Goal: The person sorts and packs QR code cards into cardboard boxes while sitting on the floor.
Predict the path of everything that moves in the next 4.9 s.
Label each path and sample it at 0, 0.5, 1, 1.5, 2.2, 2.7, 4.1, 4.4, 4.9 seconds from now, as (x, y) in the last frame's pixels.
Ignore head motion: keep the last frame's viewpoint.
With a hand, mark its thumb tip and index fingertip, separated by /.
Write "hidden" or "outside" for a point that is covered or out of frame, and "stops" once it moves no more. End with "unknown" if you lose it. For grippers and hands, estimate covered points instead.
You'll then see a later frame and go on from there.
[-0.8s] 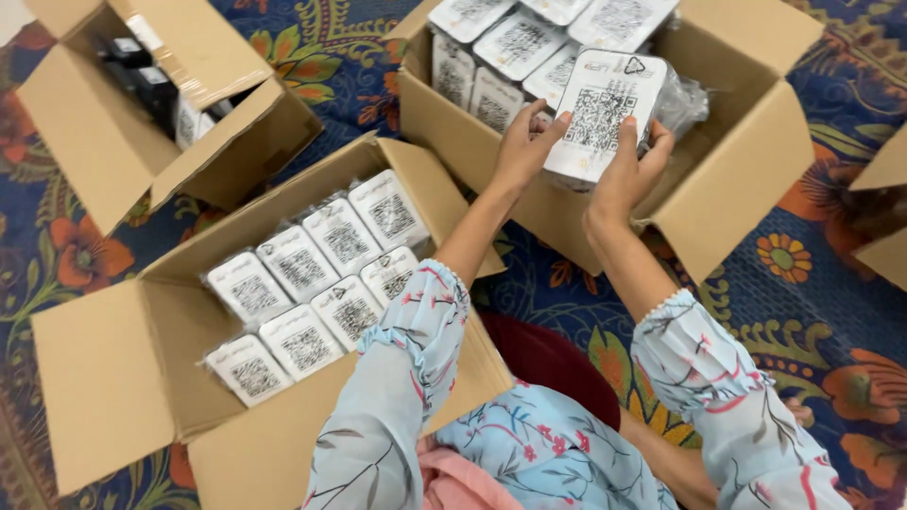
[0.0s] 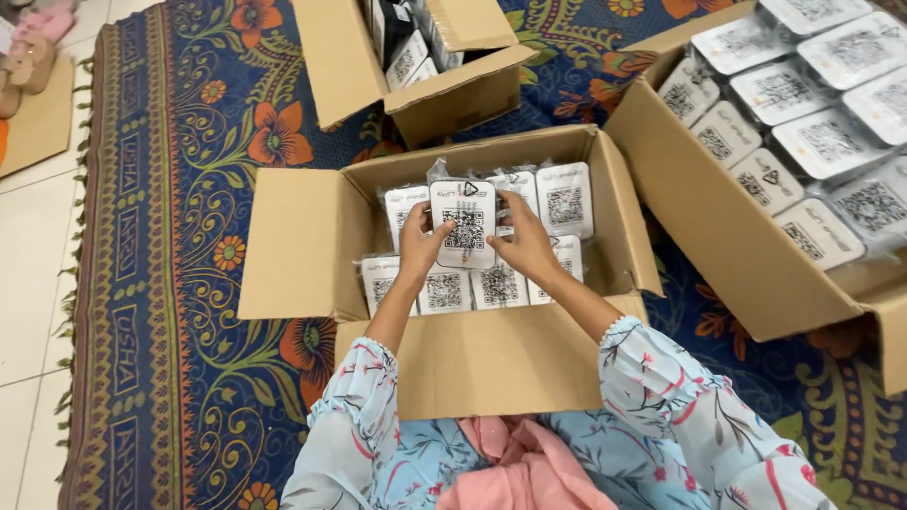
white QR code card in plastic wrap: (463, 222) (373, 216) (378, 214) (387, 220) stops
white QR code card in plastic wrap: (886, 102) (886, 102) (886, 102) (886, 102) (884, 106) (813, 126) (444, 220) (455, 230) (455, 230)
left hand: (452, 223)/(439, 204) (368, 226)/(350, 202) (396, 237)/(373, 198) (587, 141)/(589, 104) (848, 116)/(846, 77) (764, 115)/(767, 97) (437, 260)/(436, 232) (452, 312)/(447, 294) (459, 344)/(448, 311)
right hand: (488, 239)/(499, 191) (393, 239)/(400, 194) (420, 247)/(421, 201) (649, 121)/(663, 104) (901, 93)/(887, 128) (856, 130)/(844, 126) (462, 293)/(464, 267) (472, 318)/(479, 287) unknown

